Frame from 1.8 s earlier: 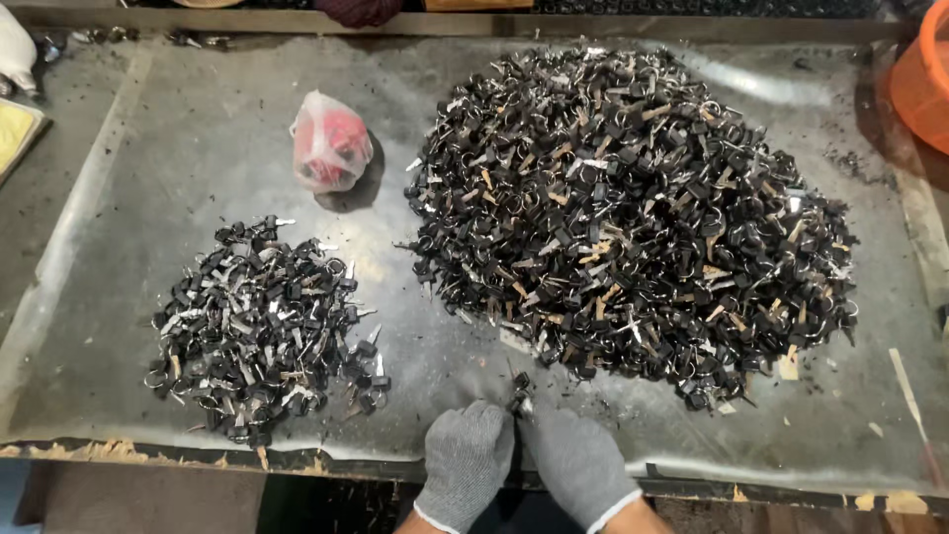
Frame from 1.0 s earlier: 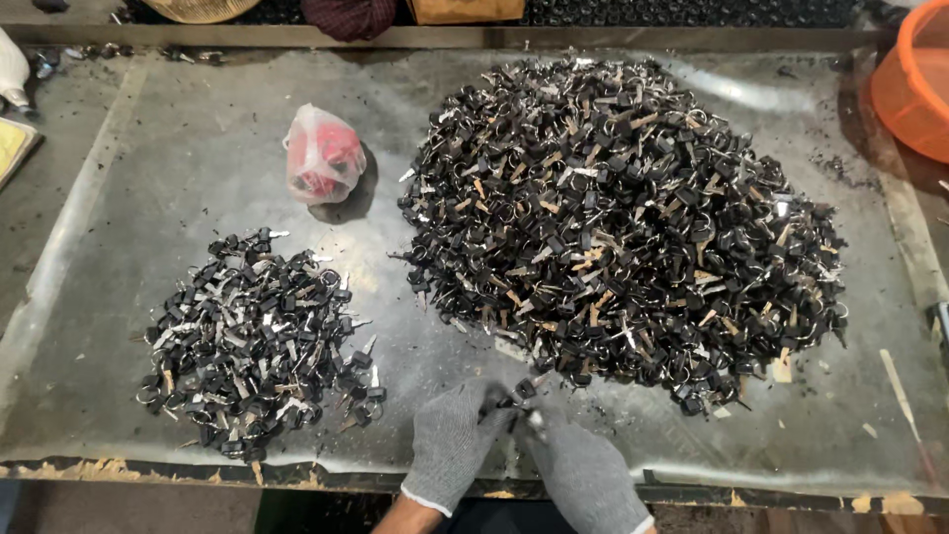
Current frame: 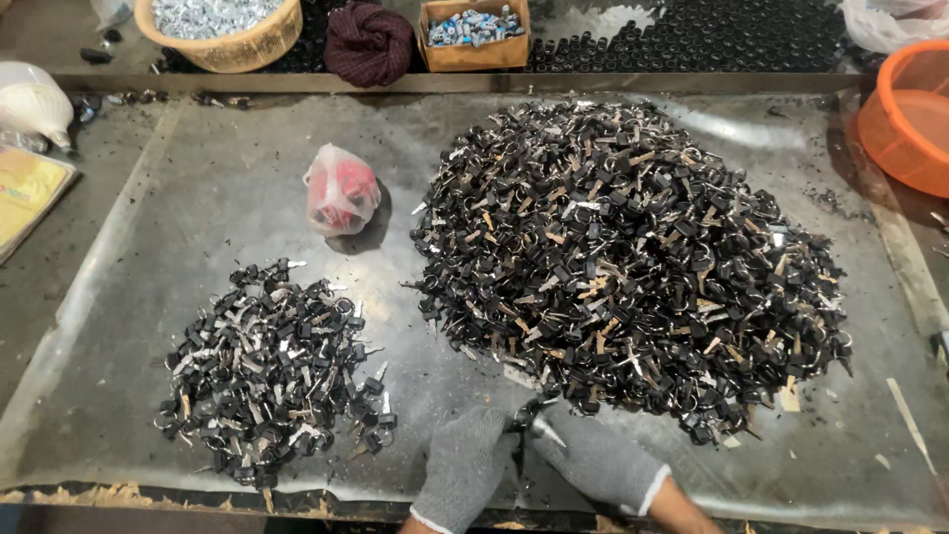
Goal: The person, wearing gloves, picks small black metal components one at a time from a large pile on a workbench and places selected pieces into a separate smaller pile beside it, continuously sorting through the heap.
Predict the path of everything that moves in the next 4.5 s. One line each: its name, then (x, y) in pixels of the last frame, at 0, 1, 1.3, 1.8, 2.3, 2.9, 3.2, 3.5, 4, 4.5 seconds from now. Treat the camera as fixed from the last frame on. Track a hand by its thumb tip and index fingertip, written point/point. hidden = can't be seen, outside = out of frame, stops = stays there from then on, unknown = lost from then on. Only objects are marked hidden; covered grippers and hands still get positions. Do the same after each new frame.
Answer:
black-headed keys on a ring: (529, 411) (542, 408) (543, 411) (543, 431) (476, 419) hidden hidden hidden hidden hidden
black-headed keys on a ring: hidden hidden hidden hidden hidden hidden hidden hidden (570, 408) (542, 415)
small metal trimming tool: (544, 429) (535, 437) (541, 435) (545, 450) (562, 449) (552, 456) (568, 456) (574, 448) (583, 434) (550, 436)
left hand: (506, 441)/(501, 427) (518, 445)/(530, 416) (524, 454)/(517, 429) (527, 458)/(523, 451) (503, 430)/(494, 440) (562, 405)/(572, 380) (585, 413)/(580, 388) (577, 412)/(570, 388) (553, 432)/(563, 415) (530, 443)/(530, 423)
right hand: (538, 445)/(545, 440) (557, 457)/(558, 432) (546, 457)/(558, 431) (549, 467)/(558, 449) (559, 466)/(570, 415) (561, 484)/(568, 462) (570, 501)/(578, 455) (575, 500)/(575, 466) (589, 456)/(596, 444) (560, 455)/(571, 435)

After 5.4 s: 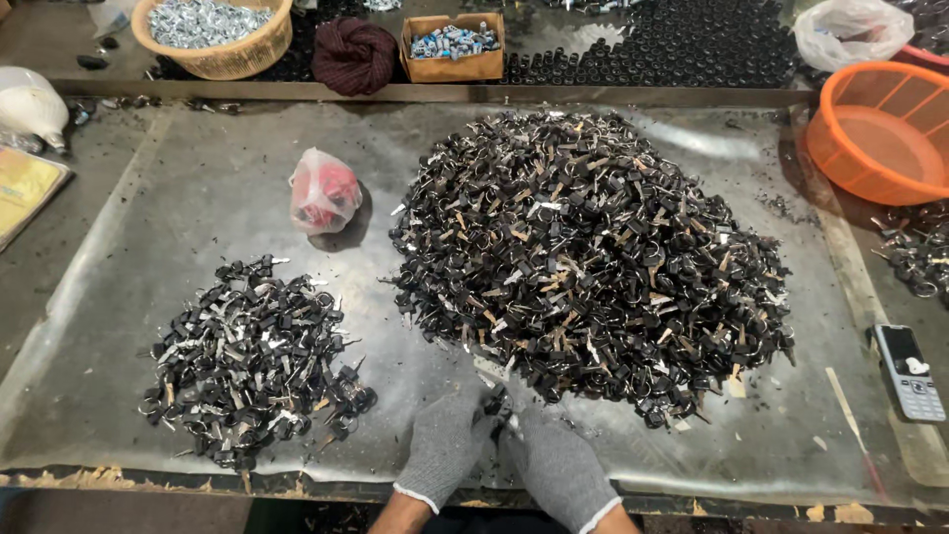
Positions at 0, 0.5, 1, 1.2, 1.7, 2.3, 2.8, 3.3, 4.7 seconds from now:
black-headed keys on a ring: (497, 398) (503, 396) (502, 402) (502, 404) (499, 401) (499, 408) (491, 409) (499, 428) (494, 412)
small metal trimming tool: (513, 421) (519, 419) (505, 422) (506, 427) (499, 437) (508, 445) (505, 428) (501, 475) (499, 449)
left hand: (489, 421)/(485, 399) (482, 423)/(485, 397) (484, 433)/(487, 414) (482, 439)/(486, 401) (480, 437)/(492, 413) (476, 440)/(479, 424) (476, 441)/(483, 417) (478, 428)/(508, 399) (473, 437)/(488, 402)
right hand: (516, 444)/(523, 402) (515, 434)/(518, 388) (510, 440)/(525, 388) (518, 442)/(527, 387) (516, 455)/(518, 432) (526, 457)/(534, 443) (507, 442)/(510, 390) (504, 497)/(519, 483) (515, 454)/(522, 433)

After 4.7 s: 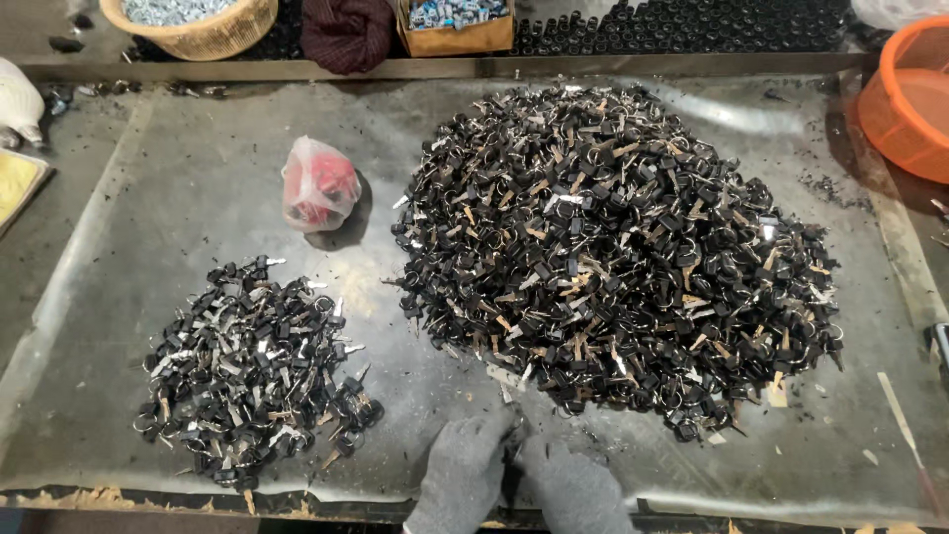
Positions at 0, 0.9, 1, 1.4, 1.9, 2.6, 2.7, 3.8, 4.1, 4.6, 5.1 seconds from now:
black-headed keys on a ring: (513, 417) (521, 430) (522, 430) (361, 399) hidden hidden hidden hidden hidden hidden hidden
black-headed keys on a ring: hidden hidden hidden hidden hidden hidden hidden hidden hidden (555, 503) (519, 420)
small metal trimming tool: (519, 454) (520, 452) (533, 443) (545, 449) hidden hidden hidden hidden hidden (580, 517) (560, 443)
left hand: (493, 446)/(507, 409) (503, 465)/(499, 458) (501, 461)/(499, 454) (386, 401)/(377, 408) (410, 437)/(389, 398) (390, 502)/(392, 457) (391, 495)/(393, 451) (406, 489)/(396, 432) (499, 397)/(497, 369) outside/(551, 494) (515, 447)/(502, 421)
right hand: (536, 460)/(543, 437) (532, 466)/(544, 460) (532, 462)/(537, 458) (552, 469)/(561, 434) (630, 447)/(641, 424) (705, 437)/(715, 420) (711, 433)/(721, 415) (685, 428)/(686, 406) (627, 460)/(635, 444) outside/(548, 488) (560, 472)/(561, 446)

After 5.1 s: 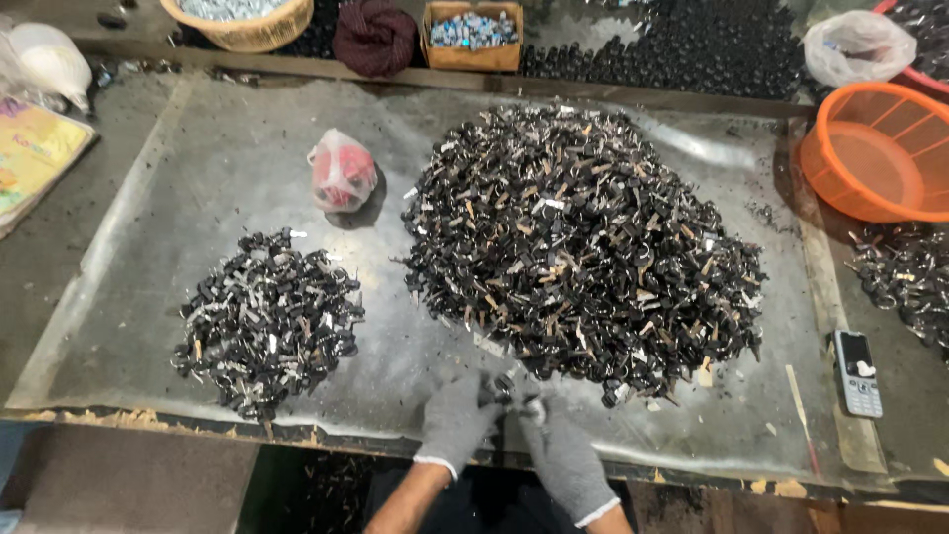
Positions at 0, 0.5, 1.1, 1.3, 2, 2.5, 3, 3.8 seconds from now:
small metal trimming tool: (534, 409) (514, 407) (511, 401) (512, 402) (511, 405) (511, 424) (513, 408) (523, 412)
left hand: (496, 408)/(487, 387) (491, 411)/(494, 401) (489, 409)/(497, 394) (494, 406)/(497, 392) (493, 409)/(489, 405) (495, 417)/(487, 416) (495, 415)/(493, 414) (492, 409)/(485, 407)
right hand: (532, 433)/(535, 412) (512, 418)/(527, 407) (520, 417)/(526, 392) (524, 416)/(526, 393) (519, 417)/(530, 407) (520, 437)/(529, 391) (520, 419)/(530, 401) (526, 426)/(537, 417)

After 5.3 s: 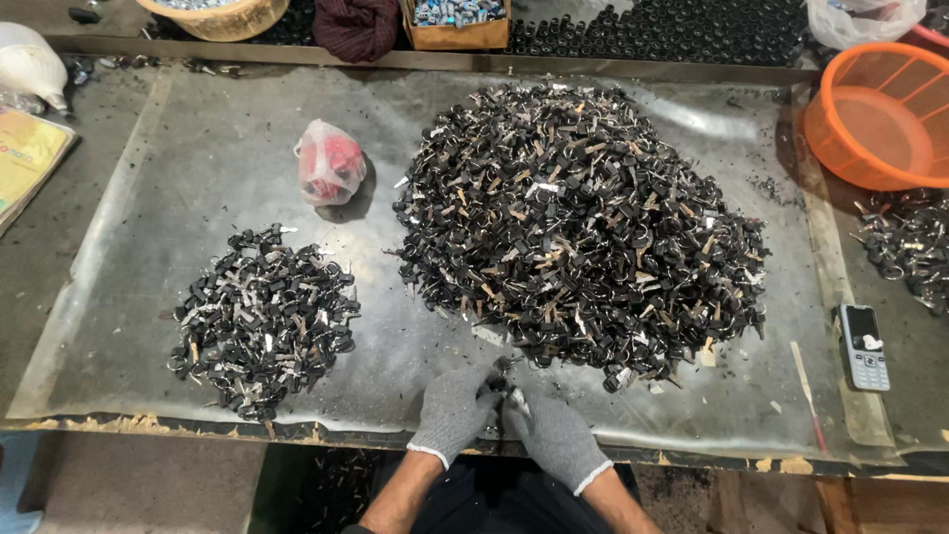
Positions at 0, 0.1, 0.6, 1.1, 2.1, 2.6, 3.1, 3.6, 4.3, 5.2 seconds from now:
left hand: (496, 395)/(492, 374) (493, 397)/(495, 382) (493, 398)/(500, 383) (491, 394)/(498, 383) (493, 393)/(492, 380) (490, 399)/(493, 386) (488, 397)/(488, 362) (482, 403)/(482, 362) (488, 403)/(481, 400) (475, 383)/(471, 383)
right hand: (513, 412)/(526, 390) (514, 411)/(524, 381) (515, 408)/(526, 391) (521, 407)/(519, 393) (513, 408)/(524, 393) (520, 404)/(524, 369) (518, 404)/(523, 366) (512, 403)/(525, 367) (519, 420)/(529, 397) (510, 409)/(518, 410)

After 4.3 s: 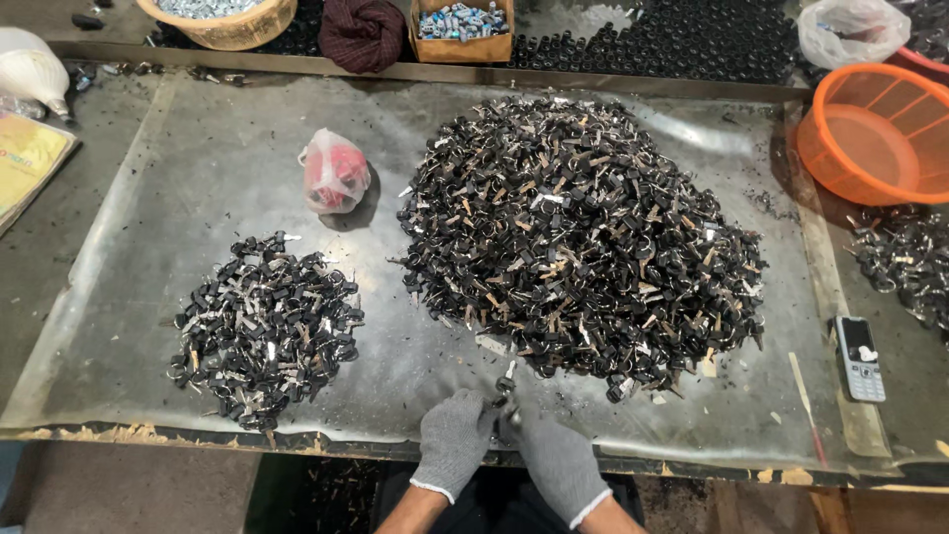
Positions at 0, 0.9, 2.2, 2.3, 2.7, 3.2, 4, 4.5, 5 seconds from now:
small metal trimming tool: (515, 415) (505, 402) (519, 422) (520, 422) (522, 421) (514, 408) (506, 396) (516, 401) (512, 407)
left hand: (491, 413)/(484, 410) (478, 393)/(474, 393) (495, 416)/(485, 396) (497, 412)/(485, 388) (500, 410)/(491, 393) (495, 409)/(494, 395) (494, 401)/(498, 386) (493, 406)/(496, 394) (490, 409)/(496, 398)
right hand: (521, 430)/(530, 407) (512, 419)/(519, 420) (514, 433)/(527, 422) (516, 433)/(526, 420) (516, 435)/(527, 403) (512, 427)/(528, 368) (527, 412)/(529, 383) (513, 414)/(524, 372) (520, 414)/(531, 369)

